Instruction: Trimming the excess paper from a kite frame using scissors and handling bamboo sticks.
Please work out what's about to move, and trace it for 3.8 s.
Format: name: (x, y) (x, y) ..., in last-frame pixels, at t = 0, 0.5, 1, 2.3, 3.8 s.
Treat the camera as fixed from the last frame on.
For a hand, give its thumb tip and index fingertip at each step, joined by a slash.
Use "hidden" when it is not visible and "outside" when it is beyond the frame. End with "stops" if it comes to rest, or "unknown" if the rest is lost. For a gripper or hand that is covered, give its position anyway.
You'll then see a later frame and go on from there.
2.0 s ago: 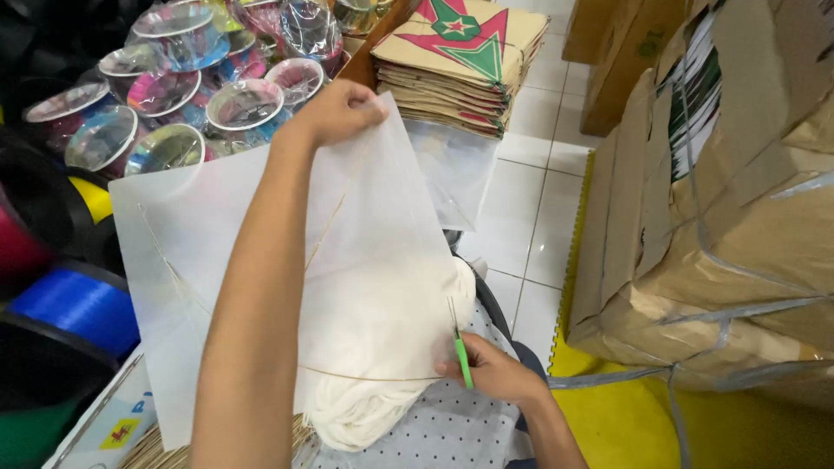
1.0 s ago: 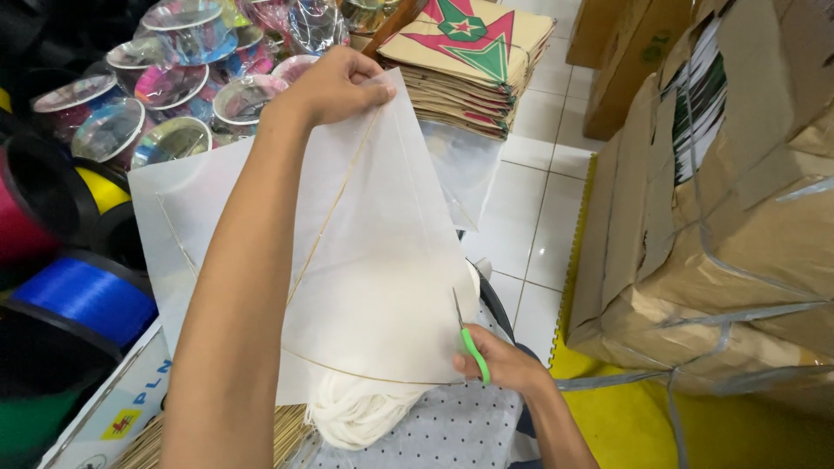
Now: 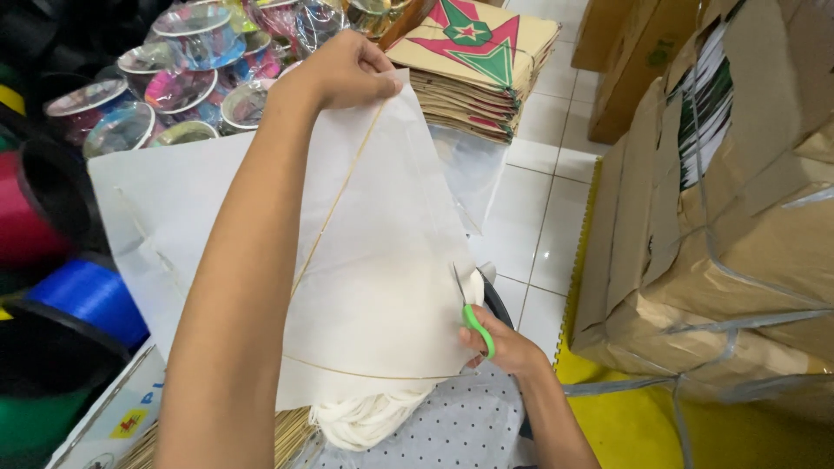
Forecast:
white paper kite with bamboo frame: (302, 267) (251, 332) (247, 333) (247, 336) (251, 339)
green-handled scissors: (469, 313) (442, 314) stops
left hand: (396, 86)/(393, 96) (313, 109)/(276, 123) (283, 126)/(266, 152) (288, 127)/(293, 147) (277, 134)/(283, 133)
right hand: (459, 330)/(455, 325) (433, 332)/(428, 327) (437, 330)/(437, 330) (436, 336)/(444, 331) (428, 342)/(457, 354)

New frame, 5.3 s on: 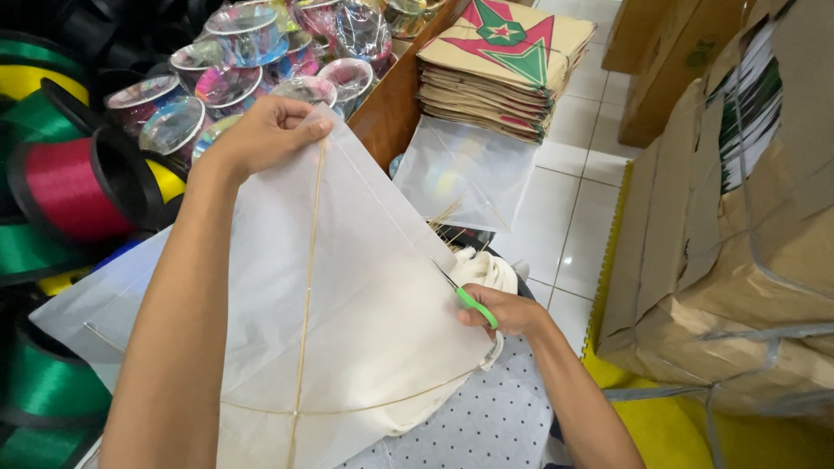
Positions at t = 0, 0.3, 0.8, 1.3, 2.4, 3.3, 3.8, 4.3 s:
green-handled scissors: (464, 294) (463, 295) (464, 295) (463, 296) (459, 291) (456, 288) (455, 288) (453, 281)
right hand: (453, 316)/(479, 333) (455, 319)/(483, 336) (452, 319)/(483, 334) (448, 321)/(480, 336) (442, 314)/(474, 330) (440, 312)/(468, 325) (439, 313)/(466, 325) (436, 304)/(463, 318)

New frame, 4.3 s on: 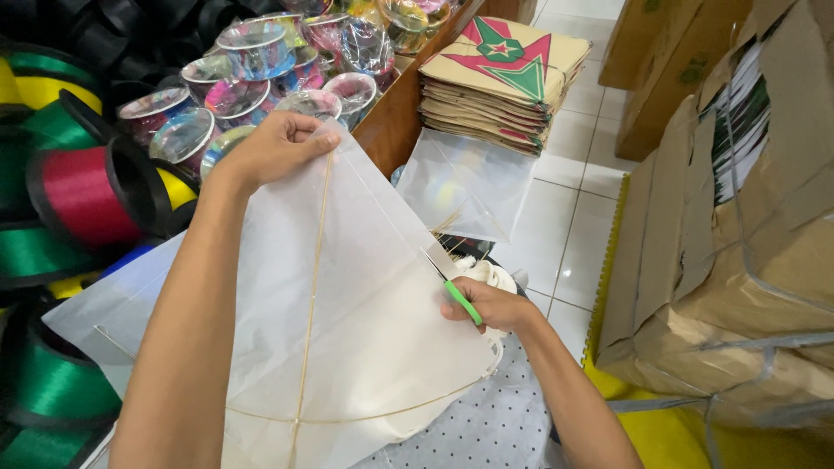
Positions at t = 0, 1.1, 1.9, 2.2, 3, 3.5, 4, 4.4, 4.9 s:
green-handled scissors: (452, 288) (447, 283) (444, 276) (441, 271) (437, 265) (431, 258) (431, 255) (430, 252) (428, 249)
right hand: (436, 310)/(462, 325) (432, 306)/(457, 320) (428, 298)/(451, 314) (427, 294)/(448, 310) (421, 288)/(443, 303) (417, 282)/(441, 294) (417, 282)/(443, 292) (415, 276)/(442, 290) (414, 274)/(440, 285)

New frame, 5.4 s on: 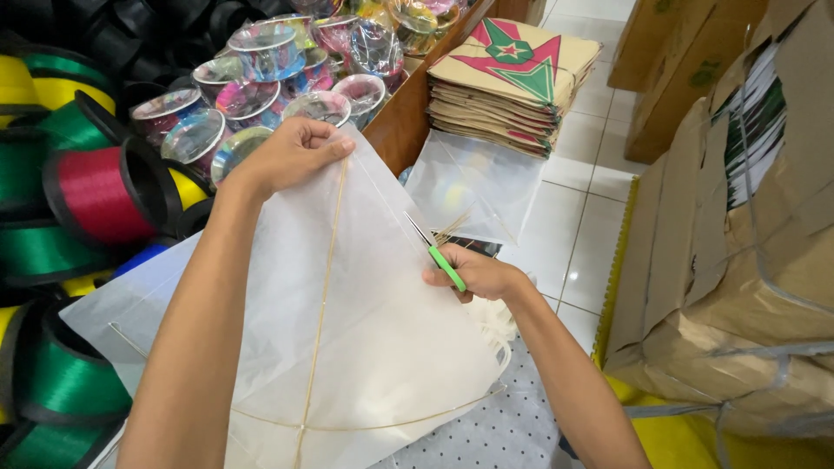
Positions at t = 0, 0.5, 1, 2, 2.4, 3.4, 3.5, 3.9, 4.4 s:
green-handled scissors: (435, 251) (432, 248) (429, 244) (427, 238) (425, 238) (425, 233) stops
left hand: (350, 147)/(351, 152) (347, 149)/(349, 154) (349, 150)/(352, 154) (353, 155)/(355, 159) (359, 156)/(362, 160) (363, 159)/(366, 153) (359, 163)/(363, 154) (359, 167)/(364, 155) (360, 170)/(365, 158)
right hand: (419, 276)/(450, 287) (413, 272)/(449, 280) (410, 268)/(448, 275) (409, 259)/(442, 272) (405, 258)/(440, 269) (407, 256)/(430, 268) stops

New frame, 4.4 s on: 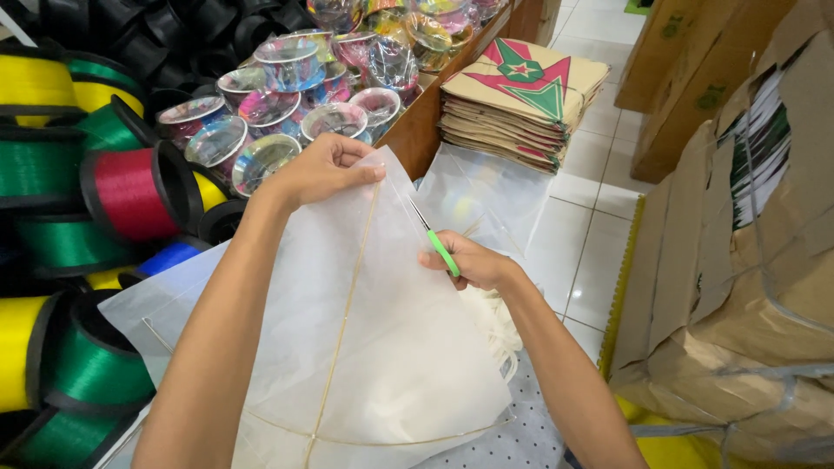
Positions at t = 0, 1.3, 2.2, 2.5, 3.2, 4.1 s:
green-handled scissors: (433, 236) (426, 228) (424, 226) (423, 225) (424, 221) (421, 217)
left hand: (379, 177)/(384, 167) (379, 179)/(382, 174) (381, 181)/(383, 179) (380, 180)/(382, 177) (384, 184)/(386, 183) (388, 189)/(391, 187)
right hand: (416, 259)/(437, 271) (410, 247)/(432, 260) (408, 246)/(424, 262) (407, 243)/(421, 259) (405, 240)/(422, 257) (405, 236)/(421, 254)

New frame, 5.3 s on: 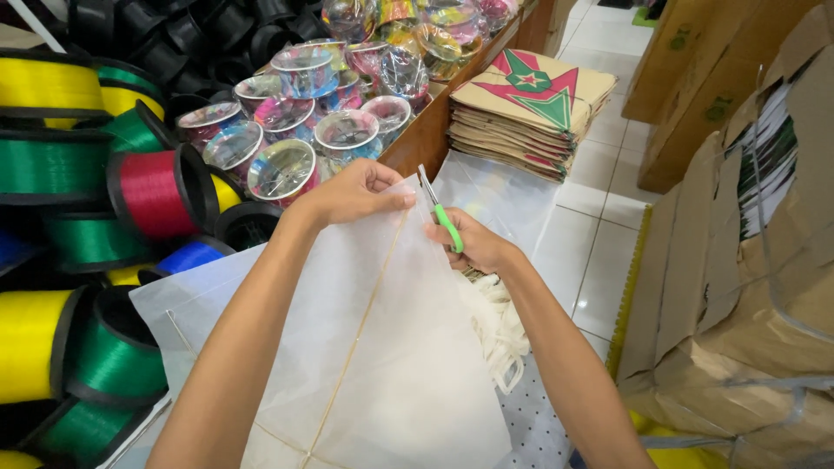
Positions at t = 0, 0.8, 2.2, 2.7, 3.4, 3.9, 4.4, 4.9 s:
white paper kite with bamboo frame: (336, 365) (338, 367) (339, 369) (339, 369) (340, 371) (344, 368) (364, 369) (412, 357)
green-handled scissors: (439, 211) (461, 222) (459, 223) (456, 221) (456, 222) (480, 205) (479, 180) (522, 168)
left hand: (411, 202)/(414, 199) (421, 211)/(425, 208) (423, 216)/(429, 212) (425, 216)/(431, 212) (425, 215)/(430, 213) (430, 217)/(436, 211) (442, 213)/(451, 181) (470, 231)/(477, 197)
right hand: (422, 227)/(441, 242) (448, 243)/(482, 243) (444, 249)/(483, 243) (442, 247)/(483, 242) (440, 250)/(482, 243) (461, 226)/(466, 229) (447, 207)/(450, 215) (482, 185)/(485, 190)

